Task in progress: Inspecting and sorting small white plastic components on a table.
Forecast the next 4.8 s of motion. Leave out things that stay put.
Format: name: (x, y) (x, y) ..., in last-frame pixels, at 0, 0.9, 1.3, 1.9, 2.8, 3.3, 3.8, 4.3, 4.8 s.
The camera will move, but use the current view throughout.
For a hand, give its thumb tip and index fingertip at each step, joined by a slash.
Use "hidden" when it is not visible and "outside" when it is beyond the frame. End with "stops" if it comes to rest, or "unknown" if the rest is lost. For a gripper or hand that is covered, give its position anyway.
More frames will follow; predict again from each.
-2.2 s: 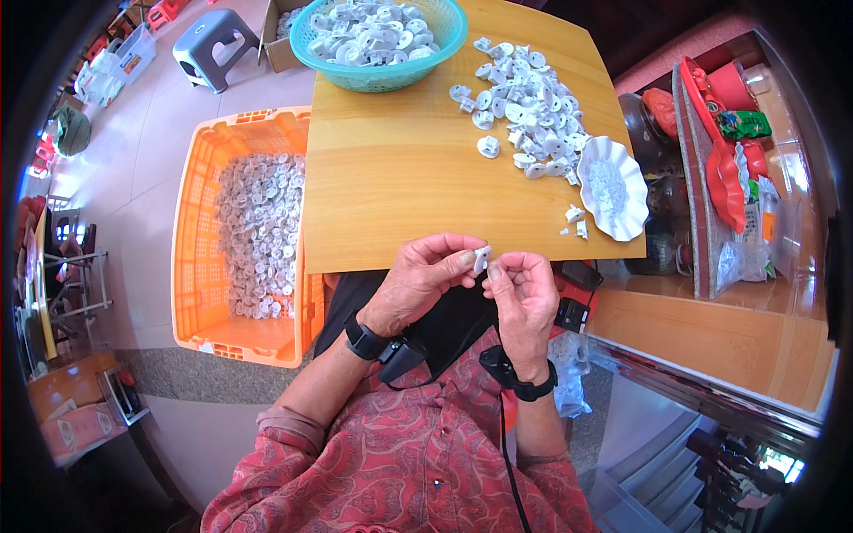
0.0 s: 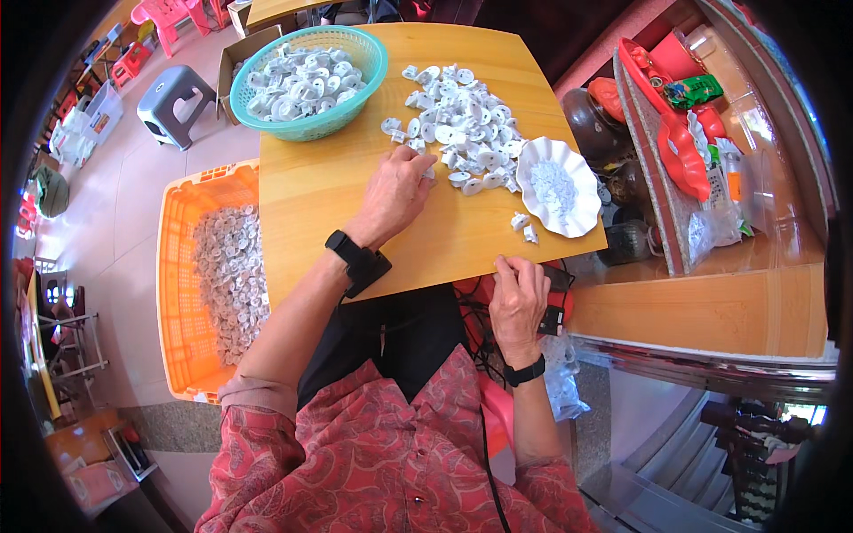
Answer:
white plastic component: (428, 172) (434, 257) (432, 275) (436, 284) (434, 287) (430, 283) (415, 247) hidden hidden
small white pin: hidden (468, 285) (444, 284) (441, 291) hidden hidden hidden hidden hidden
left hand: (429, 175)/(431, 163) (423, 252)/(436, 241) (412, 270)/(433, 257) (419, 278)/(439, 269) (423, 279)/(440, 276) (413, 272)/(435, 270) (399, 237)/(420, 235) (308, 77)/(321, 77) (395, 225)/(398, 222)
right hand: (505, 276)/(502, 258) (472, 284)/(466, 274) (450, 289)/(455, 266) (450, 292)/(455, 269) (444, 293)/(452, 273) (445, 286)/(457, 270) (456, 287)/(465, 271) (463, 287)/(473, 276) (560, 207)/(573, 200)

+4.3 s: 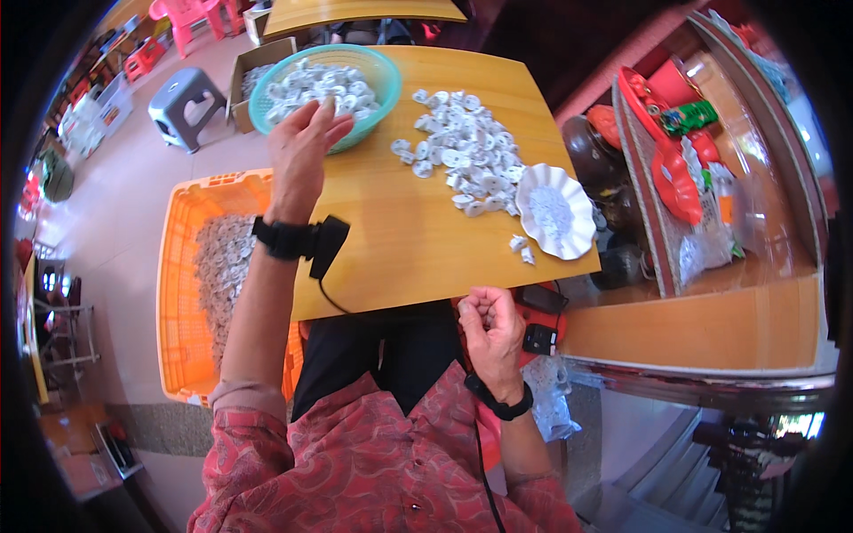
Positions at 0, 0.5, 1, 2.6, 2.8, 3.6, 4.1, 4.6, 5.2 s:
bunch of small white pins: hidden hidden (560, 215) (466, 265) stops
bunch of small white pins: hidden hidden hidden hidden hidden hidden (567, 214) (488, 248) (511, 258)
left hand: (331, 94)/(342, 96) (402, 242)/(405, 240) stops
right hand: (464, 303)/(474, 294) (557, 232)/(570, 225) (554, 218)/(561, 214) (498, 259)/(497, 254) (501, 260)/(500, 254) (550, 221)/(561, 211) (567, 214)/(572, 213) (492, 251)/(492, 246) (516, 261)/(515, 254)

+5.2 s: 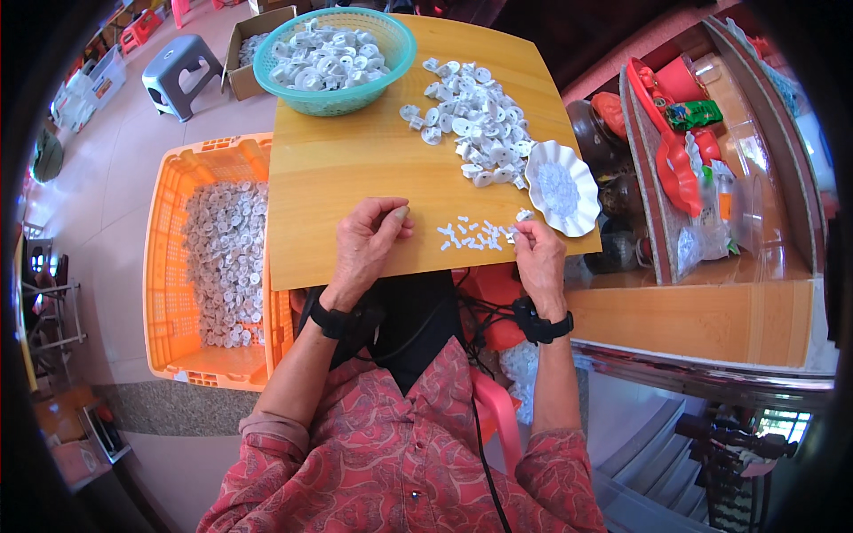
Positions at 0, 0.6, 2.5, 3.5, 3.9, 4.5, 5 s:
white plastic component: hidden hidden hidden hidden hidden (482, 172) (460, 182)
bunch of small white pins: (513, 232) (503, 238) (471, 238) (485, 244) stops
left hand: (400, 211)/(404, 203) (399, 212)/(403, 204) (399, 210)/(403, 204) (399, 211)/(403, 205) (403, 212)/(405, 205) (479, 181)/(478, 168) (469, 184)/(464, 177)
right hand: (519, 234)/(518, 228) (509, 248)/(509, 243) (473, 247)/(470, 236) (509, 248)/(501, 241) (515, 243)/(514, 233) (537, 250)/(534, 237) (700, 292)/(690, 258)

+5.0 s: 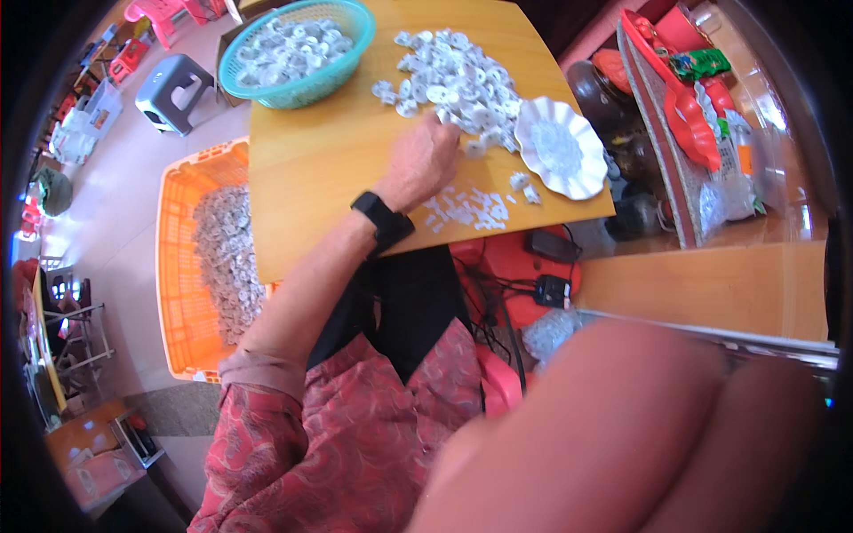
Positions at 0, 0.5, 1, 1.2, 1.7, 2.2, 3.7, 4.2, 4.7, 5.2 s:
white plastic component: (442, 151) (414, 168) (390, 197) (368, 211) (371, 223) (382, 236) (394, 259) stops
left hand: (457, 153)/(451, 147) (397, 163)/(397, 168) (367, 194)/(378, 192) (348, 211)/(359, 208) (348, 222)/(364, 215) (361, 237)/(380, 217) (395, 281)/(395, 238) stops
right hand: (721, 253)/(704, 207) (573, 491)/(616, 456) (667, 420)/(677, 408) (465, 245)/(469, 238) (451, 249)/(447, 230) (446, 249)/(448, 243) (409, 254)/(416, 257) stops

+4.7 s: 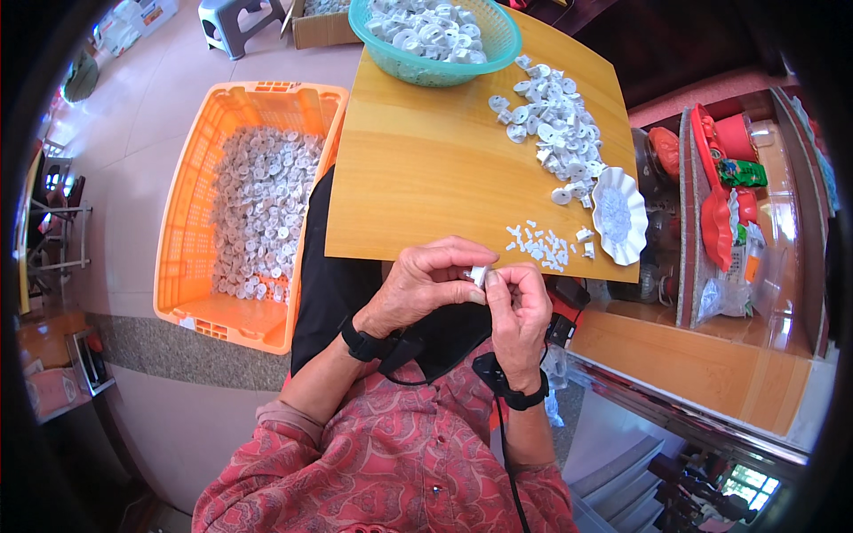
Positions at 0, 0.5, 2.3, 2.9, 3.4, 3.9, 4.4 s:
white plastic component: (561, 196) (561, 196) (561, 196) (561, 196) (561, 196) (563, 198) (542, 203)
small white pin: hidden hidden hidden (512, 261) (510, 264) (533, 270) (528, 271)
left hand: (478, 298)/(490, 260) (478, 294)/(490, 259) (510, 262)/(513, 268) (502, 252)/(504, 259) (504, 261)/(501, 265) (559, 193)/(559, 183) (546, 205)/(530, 200)
right hand: (493, 275)/(497, 282) (495, 276)/(493, 277) (531, 267)/(535, 245) (537, 263)/(533, 254) (515, 269)/(511, 271) (540, 276)/(535, 276) (535, 276)/(531, 277)

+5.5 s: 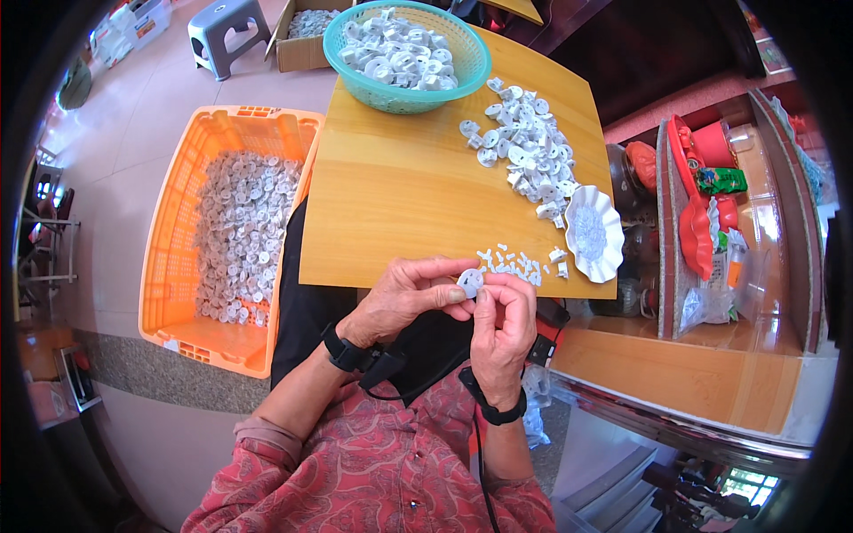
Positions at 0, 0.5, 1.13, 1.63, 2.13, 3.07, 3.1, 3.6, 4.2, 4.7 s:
white plastic component: (471, 282) (464, 283) (460, 280) (451, 162) hidden hidden hidden hidden hidden hidden
white plastic component: (486, 157) (486, 157) (486, 157) (486, 157) (486, 157) (466, 205) (470, 208) (459, 271) (461, 285) (460, 292)
small white pin: hidden hidden hidden hidden hidden hidden hidden (485, 287) (467, 292) (467, 296)
left hand: (458, 293)/(474, 266) (457, 297)/(474, 270) (454, 289)/(469, 267) (453, 164)/(455, 157) (495, 120)/(491, 113) (464, 206)/(465, 195) (467, 211)/(468, 199) (440, 265)/(457, 253) (443, 281)/(461, 266) (444, 289)/(462, 274)
right hand: (483, 292)/(492, 291) (473, 293)/(480, 291) (473, 291)/(478, 292) (484, 298)/(485, 299) (492, 307)/(495, 308) (478, 299)/(480, 288) (477, 299)/(480, 290) (486, 295)/(485, 284) (473, 297)/(486, 282) (474, 302)/(488, 289)

